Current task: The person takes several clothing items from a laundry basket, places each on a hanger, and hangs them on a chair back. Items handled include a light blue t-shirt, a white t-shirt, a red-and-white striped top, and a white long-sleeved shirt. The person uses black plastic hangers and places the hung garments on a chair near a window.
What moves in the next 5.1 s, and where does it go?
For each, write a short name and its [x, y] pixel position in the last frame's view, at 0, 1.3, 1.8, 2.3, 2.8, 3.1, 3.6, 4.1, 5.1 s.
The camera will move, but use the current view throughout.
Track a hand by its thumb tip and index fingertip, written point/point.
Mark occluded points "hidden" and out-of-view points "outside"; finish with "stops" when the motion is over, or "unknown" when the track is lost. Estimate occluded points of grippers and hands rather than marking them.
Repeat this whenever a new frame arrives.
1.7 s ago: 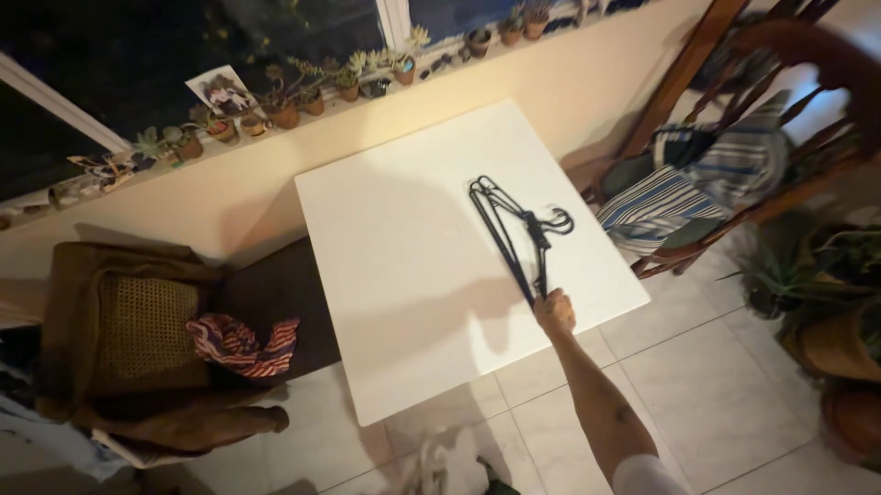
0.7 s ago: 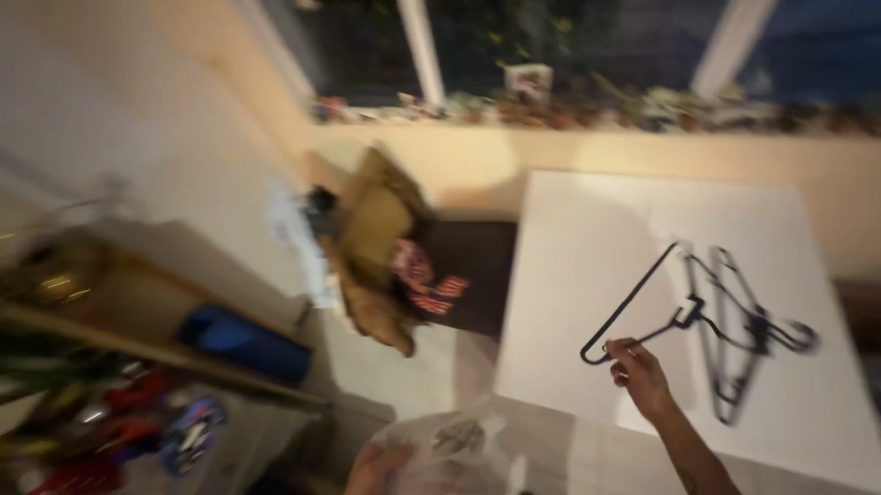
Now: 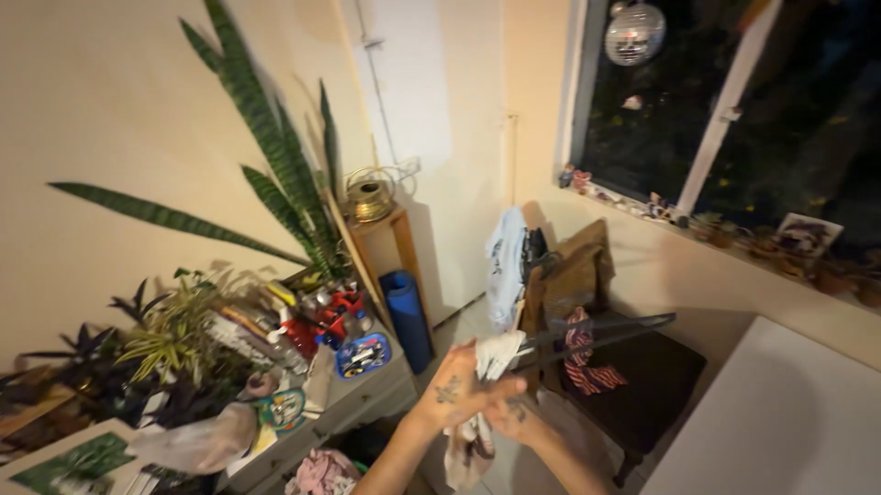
white printed t-shirt: [476, 412] [481, 416] [487, 450] [474, 446] [496, 439] [498, 440] [479, 412] [483, 413] [516, 438]
black plastic hanger: [585, 338] [455, 391] [492, 381] [538, 373] [525, 365] [487, 348] [486, 339] [495, 329] [528, 339]
left hand: [515, 385]/[512, 351] [417, 408]/[416, 400] [455, 387]/[451, 379] [400, 365]/[403, 375] [425, 370]/[394, 341] [467, 353]/[463, 351] [468, 341]/[461, 339] [490, 334]/[477, 343] [470, 370]/[473, 369]
right hand: [505, 395]/[508, 396] [581, 350]/[577, 346] [523, 387]/[525, 374] [555, 381]/[553, 378] [551, 369]/[545, 358] [590, 329]/[582, 313] [612, 328]/[609, 340] [556, 331]/[553, 321] [562, 349]/[560, 340]

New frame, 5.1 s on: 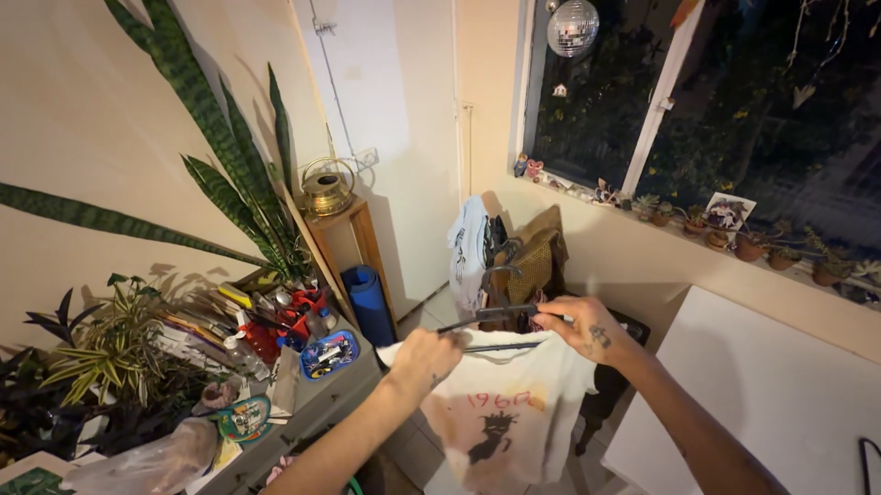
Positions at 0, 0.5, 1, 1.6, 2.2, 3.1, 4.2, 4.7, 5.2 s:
white printed t-shirt: [498, 412] [505, 413] [496, 413] [442, 395] [400, 334] [462, 244] stops
black plastic hanger: [502, 318] [510, 330] [519, 335] [447, 308] [448, 272] [481, 241] [481, 233] stops
red-and-white striped top: [532, 308] [532, 308] [532, 308] [532, 308] [532, 308] [532, 308] [529, 323] [552, 254] [550, 286]
left hand: [446, 354]/[449, 353] [452, 367]/[432, 357] [410, 377]/[407, 373] [430, 312]/[423, 310] [446, 267]/[440, 259] [486, 250]/[482, 244] [497, 261]/[500, 254] [538, 269]/[531, 251] [492, 317]/[499, 303]
right hand: [537, 323]/[534, 315] [546, 332]/[534, 319] [554, 340]/[549, 332] [482, 330]/[486, 307] [466, 347]/[468, 325] [541, 349]/[534, 349] [543, 323]/[535, 322] [553, 243]/[550, 251] [600, 205]/[590, 215]

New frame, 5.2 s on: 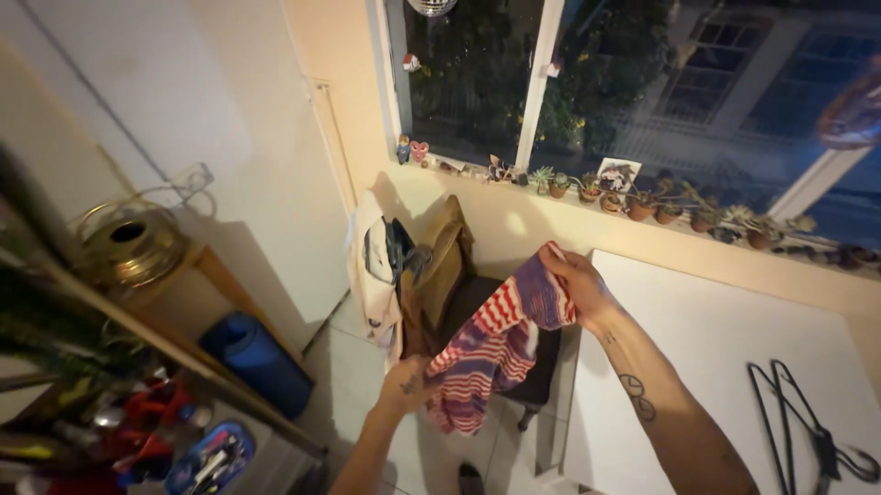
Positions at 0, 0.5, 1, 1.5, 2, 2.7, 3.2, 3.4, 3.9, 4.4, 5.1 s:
red-and-white striped top: [493, 344] outside outside outside outside outside outside outside outside outside outside
left hand: [432, 392]/[435, 369] [510, 428]/[506, 431] outside outside outside outside outside outside outside outside outside
right hand: [542, 256]/[530, 265] [523, 431]/[541, 471] outside outside outside outside outside outside outside outside outside

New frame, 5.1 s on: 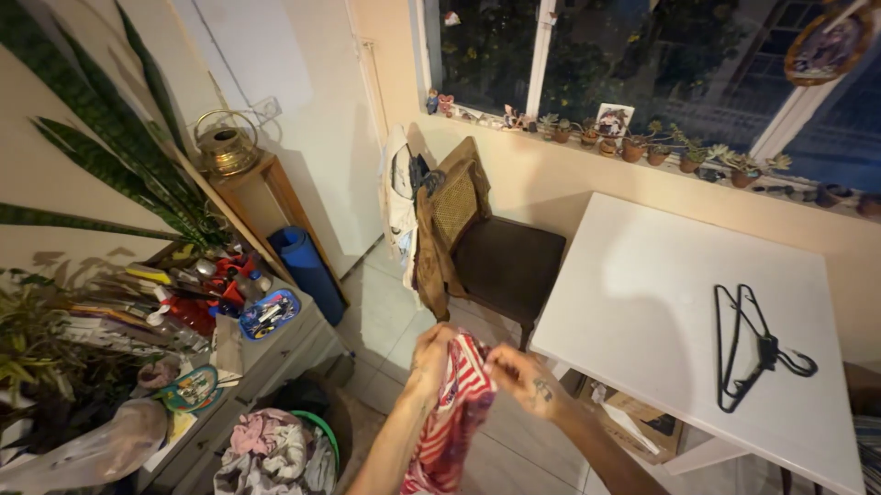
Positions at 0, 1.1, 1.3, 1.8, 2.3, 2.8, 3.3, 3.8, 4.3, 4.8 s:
red-and-white striped top: [452, 412] [493, 397] [477, 421] [451, 385] [441, 404] [487, 381] [466, 422] [455, 388] [470, 393] [471, 388]
left hand: [452, 335]/[461, 339] [464, 331]/[465, 348] [493, 365]/[481, 359] [446, 319]/[448, 323] [324, 363]/[315, 364] [475, 362]/[481, 373] [491, 377]/[489, 370] [465, 360]/[471, 361] [441, 342]/[438, 355] [437, 324]/[437, 349]
right hand: [489, 367]/[487, 369] [533, 342]/[520, 321] [559, 305]/[556, 270] [463, 410]/[463, 415] [509, 336]/[512, 329] [478, 347]/[469, 342] [503, 371]/[491, 369] [478, 395]/[468, 385] [504, 388]/[510, 351] [578, 364]/[568, 385]

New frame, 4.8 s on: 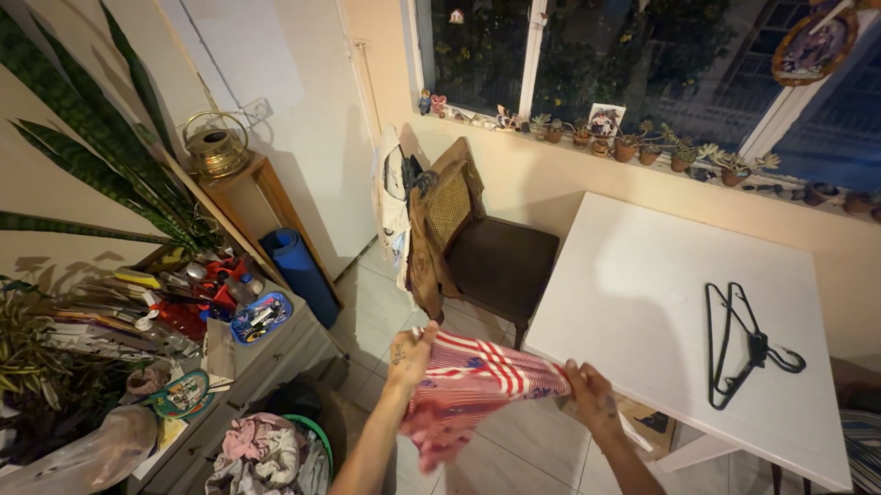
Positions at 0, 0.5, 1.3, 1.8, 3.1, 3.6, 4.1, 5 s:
red-and-white striped top: [468, 388] [471, 386] [459, 452] [420, 445] [479, 421] [525, 392] [586, 341] [586, 319]
left hand: [433, 324]/[433, 349] [445, 327]/[443, 333] [416, 412]/[441, 410] [400, 394]/[411, 394] [414, 386]/[408, 367] [432, 341]/[429, 346] [517, 271]/[516, 272] [588, 367]/[591, 364]
right hand: [574, 361]/[564, 383] [545, 398]/[547, 403] [494, 397]/[507, 372] [480, 419]/[485, 414] [614, 364]/[596, 344] [676, 368]/[683, 374] [691, 297]/[696, 314] [731, 370]/[733, 380]

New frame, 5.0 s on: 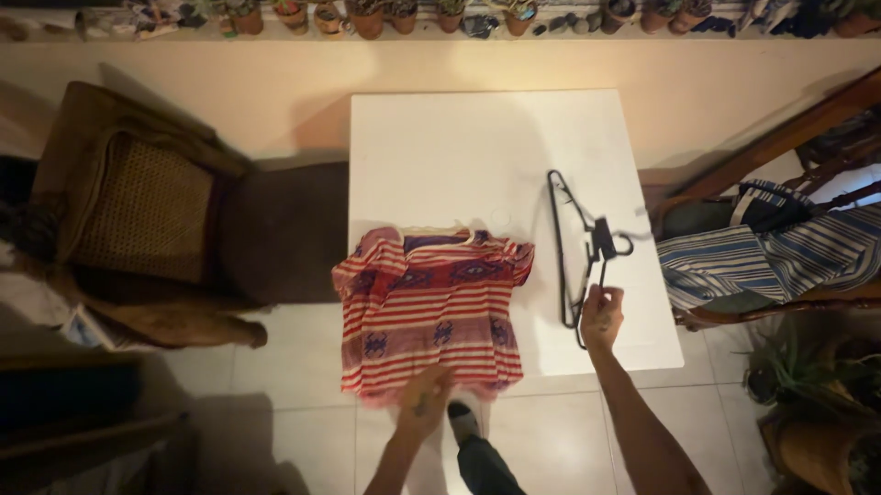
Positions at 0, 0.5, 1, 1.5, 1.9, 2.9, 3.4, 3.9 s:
black plastic hanger: [586, 250] [352, 375] [315, 477] outside outside outside [398, 486] outside
red-and-white striped top: [432, 313] [432, 313] [432, 313] [419, 340] [407, 372] [417, 360] [429, 362] [423, 347]
left hand: [450, 378]/[452, 368] [377, 414]/[374, 396] outside outside [458, 465]/[449, 465] [459, 475]/[453, 470] [421, 414]/[406, 417] [395, 446]/[385, 456]
right hand: [590, 288]/[594, 294] [435, 441]/[439, 428] [479, 380]/[480, 381] [519, 400]/[486, 372] [487, 396]/[474, 399] [478, 401]/[481, 413] [491, 483]/outside [446, 305]/[442, 298]

